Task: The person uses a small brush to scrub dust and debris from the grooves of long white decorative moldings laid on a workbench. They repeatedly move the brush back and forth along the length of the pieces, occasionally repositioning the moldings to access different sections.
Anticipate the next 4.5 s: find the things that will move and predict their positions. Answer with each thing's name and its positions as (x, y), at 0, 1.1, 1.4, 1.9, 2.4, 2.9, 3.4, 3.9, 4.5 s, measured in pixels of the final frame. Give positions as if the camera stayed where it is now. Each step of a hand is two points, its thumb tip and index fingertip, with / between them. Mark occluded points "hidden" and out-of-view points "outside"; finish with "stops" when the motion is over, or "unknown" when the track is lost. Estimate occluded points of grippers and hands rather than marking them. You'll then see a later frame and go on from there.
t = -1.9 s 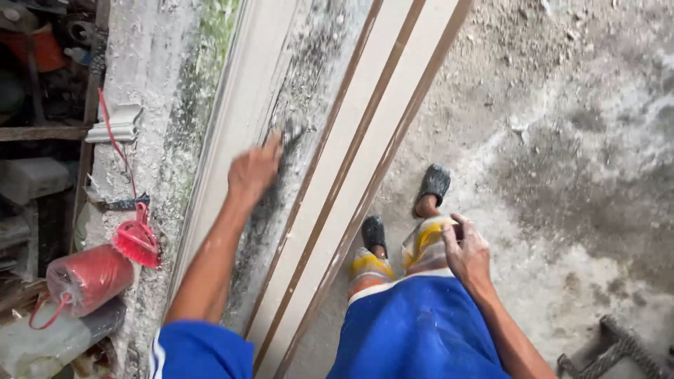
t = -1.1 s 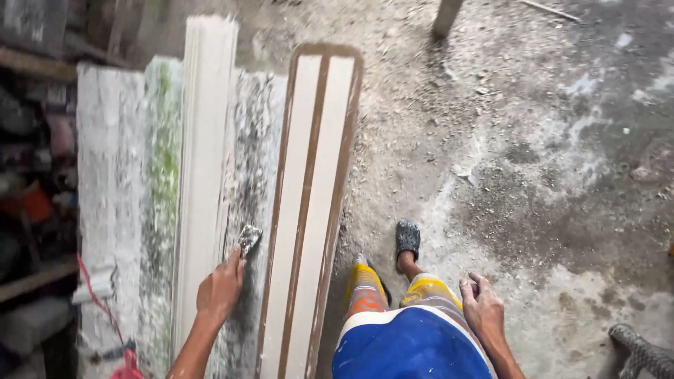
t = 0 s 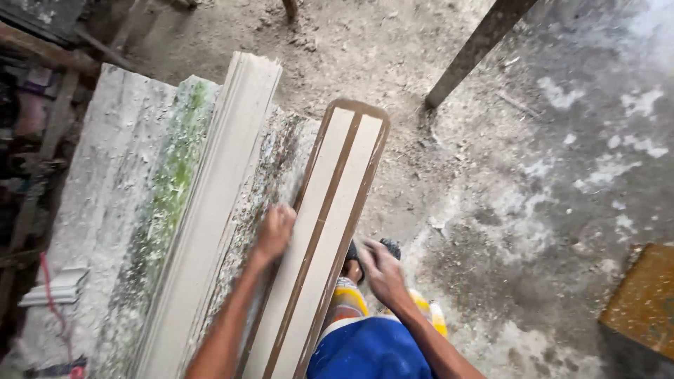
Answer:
metal putty scraper: hidden (232, 205) (252, 191) (237, 183) (249, 209) (273, 144) (292, 114) (306, 46) (298, 163)
left hand: (293, 210)/(292, 211) (179, 273)/(162, 262) (181, 272)/(160, 263) (185, 273)/(166, 264) (183, 273)/(166, 265) (180, 274)/(160, 268) (179, 272)/(161, 266) (178, 272)/(161, 265) (175, 273)/(156, 268)
right hand: (363, 254)/(366, 241) (216, 207)/(232, 206) (244, 187)/(256, 192) (219, 175)/(236, 175) (232, 208)/(246, 206) (265, 142)/(275, 146) (281, 102)/(290, 109) (279, 27)/(297, 53) (292, 163)/(288, 140)

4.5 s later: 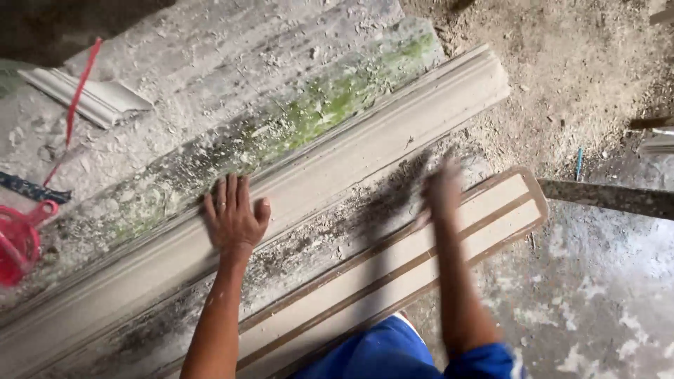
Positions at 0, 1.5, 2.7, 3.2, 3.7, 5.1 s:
metal putty scraper: (438, 179) (352, 223) (350, 197) (345, 207) (355, 200) (450, 134)
left hand: (263, 194)/(244, 172) (267, 199)/(245, 178) (268, 199)/(247, 178) (269, 199)/(248, 177) (269, 204)/(248, 181) (284, 190)/(249, 183)
right hand: (432, 173)/(450, 154) (364, 207)/(344, 214) (349, 189)/(345, 188) (354, 191)/(349, 192) (372, 175)/(363, 175) (467, 130)/(439, 138)

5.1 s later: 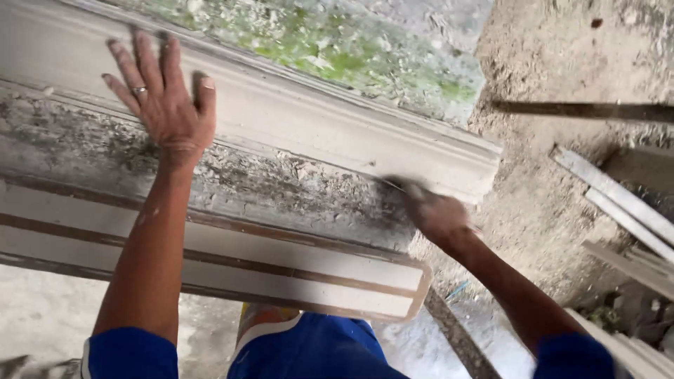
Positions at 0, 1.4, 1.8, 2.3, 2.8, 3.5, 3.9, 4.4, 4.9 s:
metal putty scraper: (405, 191) (430, 228) (442, 215) (401, 193) (321, 166) (359, 198) (259, 203) (96, 137) (221, 143)
left hand: (204, 79)/(175, 35) (210, 74)/(191, 30) (208, 72)/(185, 29) (210, 72)/(184, 33) (211, 74)/(186, 33) (334, 226)/(331, 203) (59, 208)/(17, 193) outside outside
right hand: (421, 200)/(394, 185) (438, 242)/(425, 217) (442, 231)/(437, 203) (418, 205)/(385, 186) (344, 182)/(307, 169) (350, 205)/(350, 183) (236, 177)/(249, 167) (96, 123)/(134, 122) (205, 139)/(241, 140)

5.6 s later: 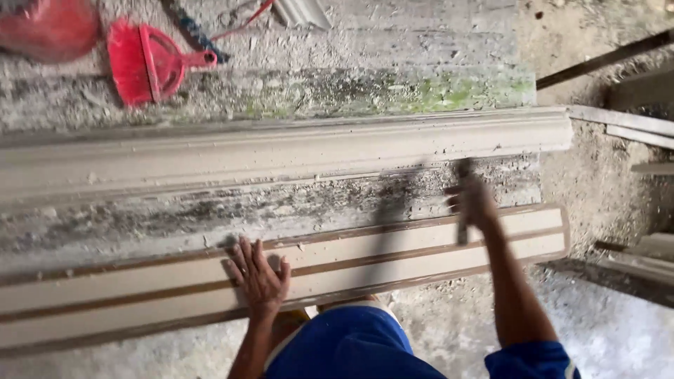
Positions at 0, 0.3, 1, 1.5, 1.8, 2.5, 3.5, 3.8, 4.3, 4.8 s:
metal putty scraper: (463, 189) (423, 182) (413, 182) (326, 189) (112, 206) outside outside outside outside outside
left hand: (284, 260)/(257, 241) (287, 258)/(257, 244) (285, 258)/(259, 241) (164, 279)/(126, 273) (88, 275)/(43, 282) outside outside outside outside outside
right hand: (471, 167)/(453, 176) (422, 184)/(422, 180) (419, 187)/(422, 178) (325, 186)/(333, 182) (139, 217)/(139, 210) outside outside outside outside outside

